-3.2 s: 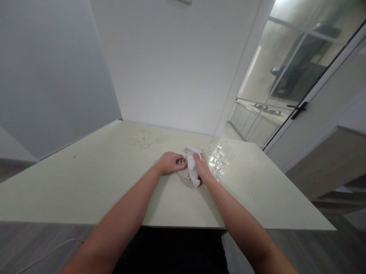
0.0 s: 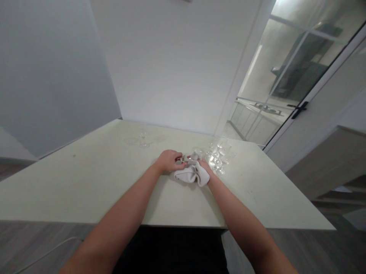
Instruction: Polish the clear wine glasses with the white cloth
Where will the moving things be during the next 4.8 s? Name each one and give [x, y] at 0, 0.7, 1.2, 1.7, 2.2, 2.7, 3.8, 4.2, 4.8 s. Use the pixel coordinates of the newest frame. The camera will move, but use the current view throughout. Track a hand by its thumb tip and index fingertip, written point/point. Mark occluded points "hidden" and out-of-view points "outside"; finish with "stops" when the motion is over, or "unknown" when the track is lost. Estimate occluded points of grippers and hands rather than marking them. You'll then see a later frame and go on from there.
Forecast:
white cloth: [193, 173] [185, 180] [184, 181] [187, 187] [186, 187] [186, 187] [186, 187] [186, 187] [187, 184]
clear wine glass: [188, 159] [190, 151] [193, 153] [199, 152] [203, 154] [205, 154] [206, 153] [206, 153] hidden
left hand: [186, 164]/[180, 163] [187, 156]/[185, 153] [189, 160]/[187, 156] [197, 161]/[194, 161] [198, 167]/[198, 162] [200, 170]/[202, 163] [200, 170]/[204, 162] [197, 168]/[201, 161] [153, 139]/[132, 132]
right hand: [192, 159]/[189, 159] [179, 170]/[178, 174] [178, 175]/[178, 179] [179, 180]/[179, 183] [177, 180]/[178, 184] [177, 180]/[178, 179] [178, 180]/[183, 176] [178, 179]/[179, 179] [186, 163]/[177, 179]

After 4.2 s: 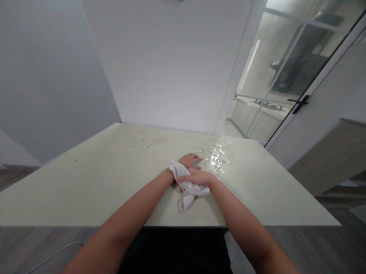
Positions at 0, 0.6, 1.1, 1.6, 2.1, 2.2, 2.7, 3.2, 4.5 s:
white cloth: [187, 187] [187, 184] [186, 176] [186, 169] [185, 164] [186, 165] [184, 162] [193, 166] [182, 161]
clear wine glass: [143, 140] [143, 140] [155, 143] [181, 157] [175, 154] [175, 155] [175, 152] [182, 163] hidden
left hand: [197, 167]/[201, 161] [153, 141]/[132, 135] [166, 143]/[161, 143] [189, 165]/[187, 163] [185, 156]/[185, 152] [185, 155]/[186, 151] [184, 153]/[181, 153] [193, 167]/[195, 162] [187, 165]/[188, 156]
right hand: [178, 179]/[180, 179] [185, 163]/[178, 179] [193, 155]/[179, 164] [192, 151]/[184, 154] [189, 158]/[191, 152] [188, 160]/[191, 153] [191, 158]/[196, 154] [184, 163]/[183, 164] [186, 161]/[189, 152]

